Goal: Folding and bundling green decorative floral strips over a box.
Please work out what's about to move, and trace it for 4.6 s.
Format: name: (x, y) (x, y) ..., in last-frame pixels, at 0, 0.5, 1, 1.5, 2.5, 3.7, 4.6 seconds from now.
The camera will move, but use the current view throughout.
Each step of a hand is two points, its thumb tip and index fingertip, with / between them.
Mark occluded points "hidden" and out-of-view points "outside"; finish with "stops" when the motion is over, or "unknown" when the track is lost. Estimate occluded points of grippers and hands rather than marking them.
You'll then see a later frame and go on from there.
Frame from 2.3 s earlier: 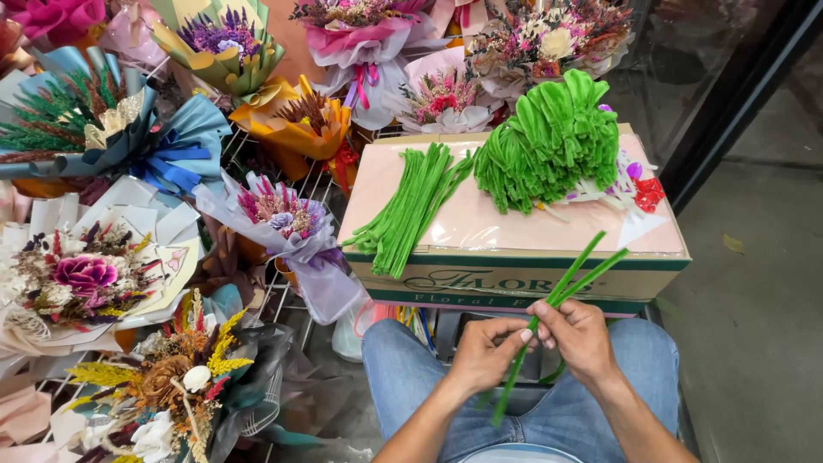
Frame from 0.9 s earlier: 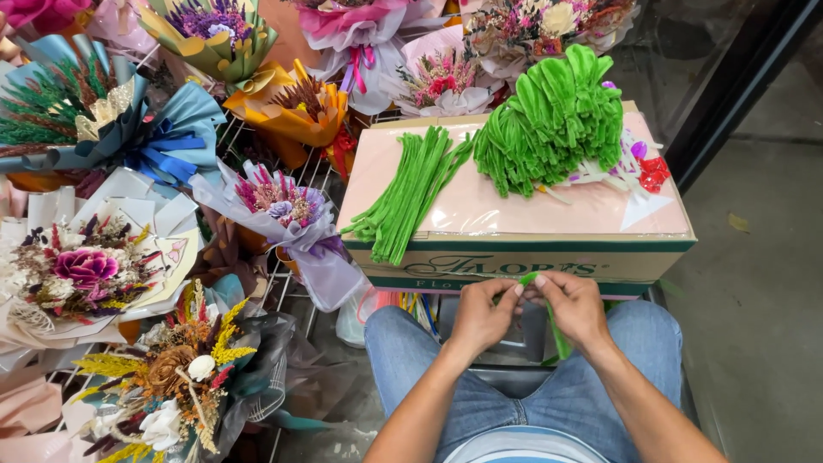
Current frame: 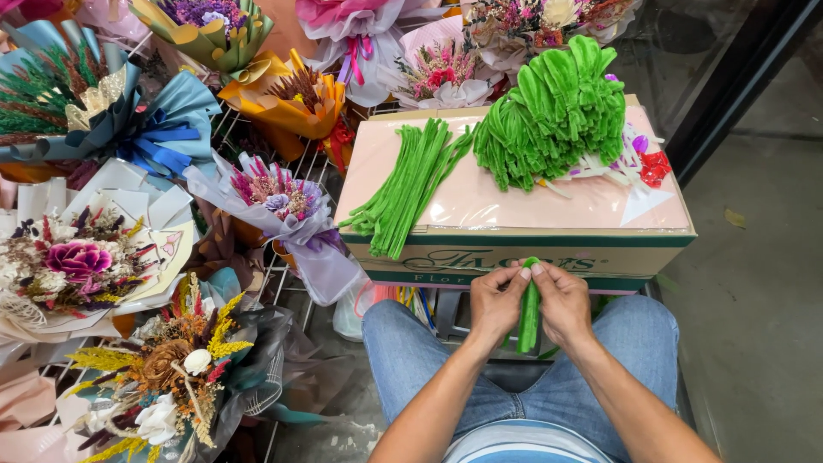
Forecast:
green pipe cleaner bunch: (530, 306) (531, 295) (538, 296) (526, 289) (523, 301) (531, 309) (526, 309)
left hand: (532, 272)/(532, 267) (524, 273)/(524, 270) (529, 278)/(526, 281) (516, 279)/(519, 284) (498, 272)/(487, 296) (524, 298)/(522, 294) (504, 281)/(502, 278)
right hand: (530, 261)/(523, 254) (534, 278)/(520, 268) (543, 289)/(525, 287) (523, 294)/(516, 272) (532, 308)/(524, 327) (525, 306)/(520, 296) (588, 317)/(593, 315)

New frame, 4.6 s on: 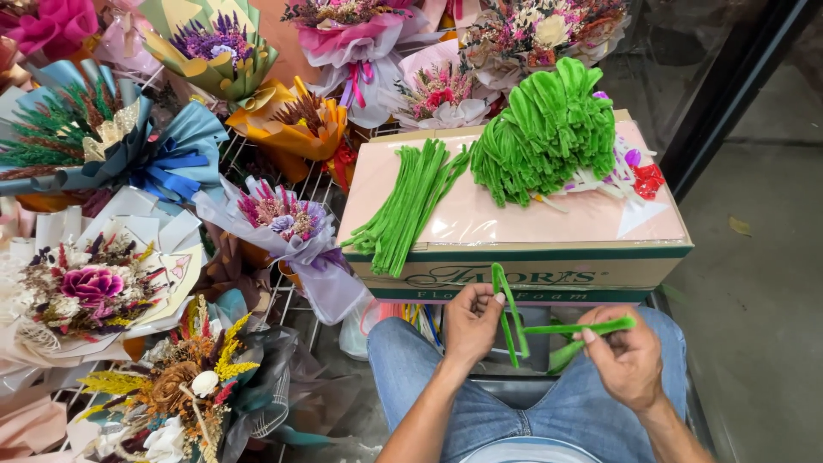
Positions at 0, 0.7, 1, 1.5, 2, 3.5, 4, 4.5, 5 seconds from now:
green pipe cleaner bunch: (525, 324) (536, 331) (537, 330) (530, 331) (519, 350) (572, 303) (572, 302) (570, 296) (543, 307)
left hand: (502, 297)/(500, 294) (516, 308)/(511, 327) (525, 317)/(512, 333) (521, 318)/(523, 330) (519, 354)/(515, 355) (544, 339)/(549, 341) (547, 333)/(549, 333) (546, 327)/(548, 330) (532, 310)/(533, 318)
right hand: (586, 331)/(591, 329) (555, 329)/(543, 332) (553, 336)/(547, 337) (547, 336)/(545, 324) (586, 298)/(556, 286) (555, 308)/(544, 323) (551, 313)/(548, 327) (554, 302)/(559, 324) (549, 316)/(547, 315)

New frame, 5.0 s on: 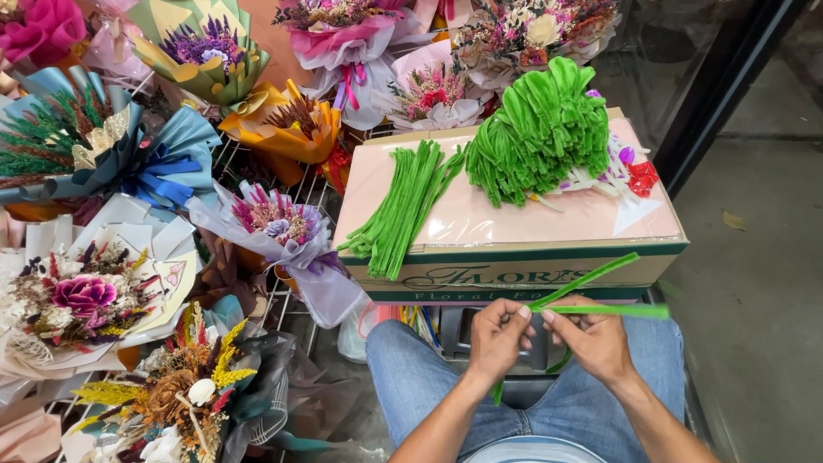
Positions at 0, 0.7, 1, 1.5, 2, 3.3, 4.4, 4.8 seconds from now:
green pipe cleaner bunch: (540, 306) (544, 312) (540, 304) (539, 312) (536, 322) (539, 330) (531, 337) (538, 336)
left hand: (529, 309)/(530, 318) (536, 320)/(545, 319) (538, 323)/(542, 322) (535, 319)/(544, 313) (529, 311)/(531, 308) (533, 310)/(535, 313) (530, 300)/(531, 299) (531, 301)/(533, 312)
right hand: (547, 315)/(545, 315) (544, 316)/(554, 327) (544, 303)/(561, 331) (555, 314)/(546, 304) (540, 321)/(536, 321) (542, 301)/(535, 304) (535, 308)/(518, 318) (533, 308)/(532, 330)

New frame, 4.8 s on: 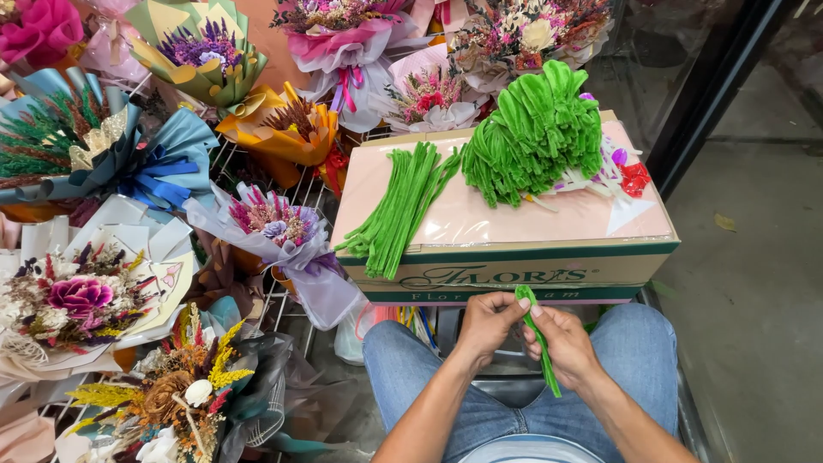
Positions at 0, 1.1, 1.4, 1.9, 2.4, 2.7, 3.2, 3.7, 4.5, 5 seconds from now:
green pipe cleaner bunch: (538, 334) (520, 307) (513, 305) (518, 321) (516, 336) (517, 342) (534, 338) (530, 319) (517, 304) (514, 308)
left hand: (530, 300)/(532, 311) (512, 270)/(516, 284) (508, 265)/(503, 285) (531, 290)/(532, 295) (530, 281)/(527, 295) (529, 283)/(527, 291) (525, 290)/(526, 288) (534, 298)/(534, 307) (510, 271)/(519, 276) (494, 263)/(518, 284)
right hand: (532, 307)/(531, 329) (532, 326)/(526, 348) (523, 325)/(513, 345) (528, 306)/(521, 304) (533, 304)/(537, 333) (523, 308)/(533, 334) (525, 311)/(516, 315) (524, 310)/(530, 337) (527, 324)/(521, 344) (523, 325)/(519, 345)

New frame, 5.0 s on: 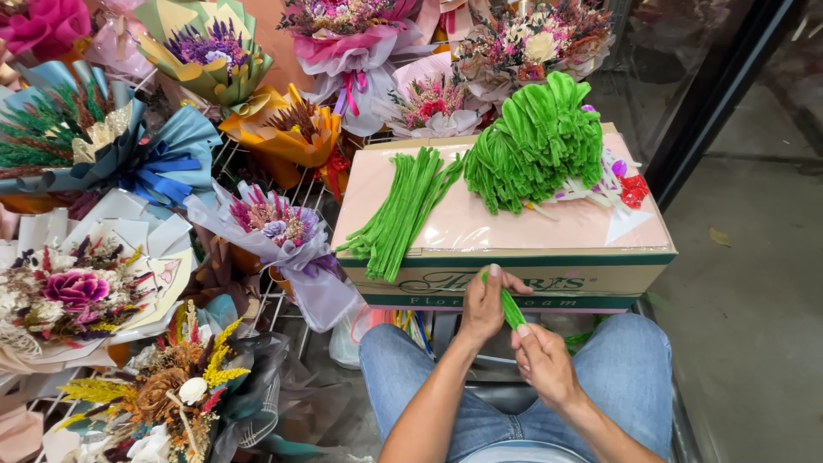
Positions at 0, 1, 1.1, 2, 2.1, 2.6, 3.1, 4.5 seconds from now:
green pipe cleaner bunch: (512, 311) (511, 313) (510, 313) (509, 310) (510, 311) (514, 312) (510, 312) (514, 294)
left hand: (494, 265)/(517, 287) (496, 279)/(514, 283) (498, 281)/(512, 281) (495, 277)/(508, 278) (501, 283)/(513, 271) (511, 284)/(522, 278) (496, 281)/(517, 286) (530, 314)/(544, 320)

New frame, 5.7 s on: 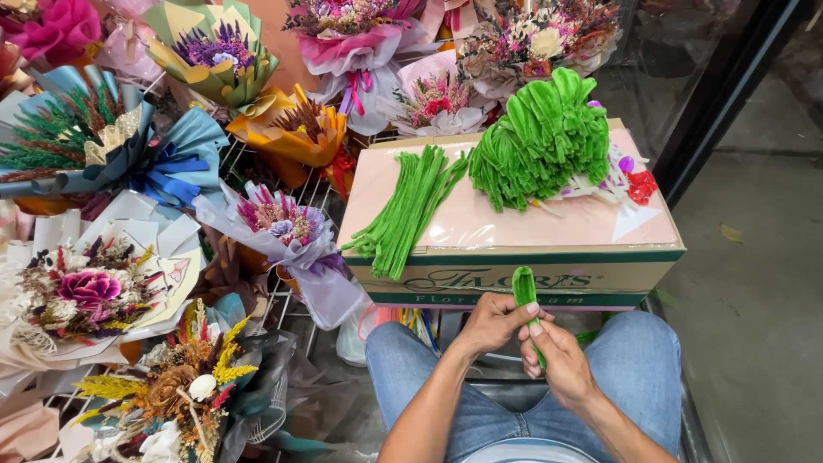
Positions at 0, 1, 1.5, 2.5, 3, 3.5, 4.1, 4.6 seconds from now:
green pipe cleaner bunch: (526, 298) (519, 304) (508, 285) (512, 287) (515, 301) (509, 308) (513, 313) (511, 315)
left hand: (539, 307)/(529, 330) (517, 270)/(524, 266) (536, 300)/(541, 308) (529, 307)/(541, 315) (502, 264)/(518, 275) (496, 260)/(524, 274) (493, 274)/(520, 277) (490, 274)/(503, 277)
right hand: (533, 325)/(521, 341) (531, 332)/(525, 353) (534, 319)/(541, 326) (527, 322)/(533, 347) (528, 331)/(517, 342) (526, 339)/(513, 350) (531, 350)/(515, 356) (527, 351)/(513, 360)

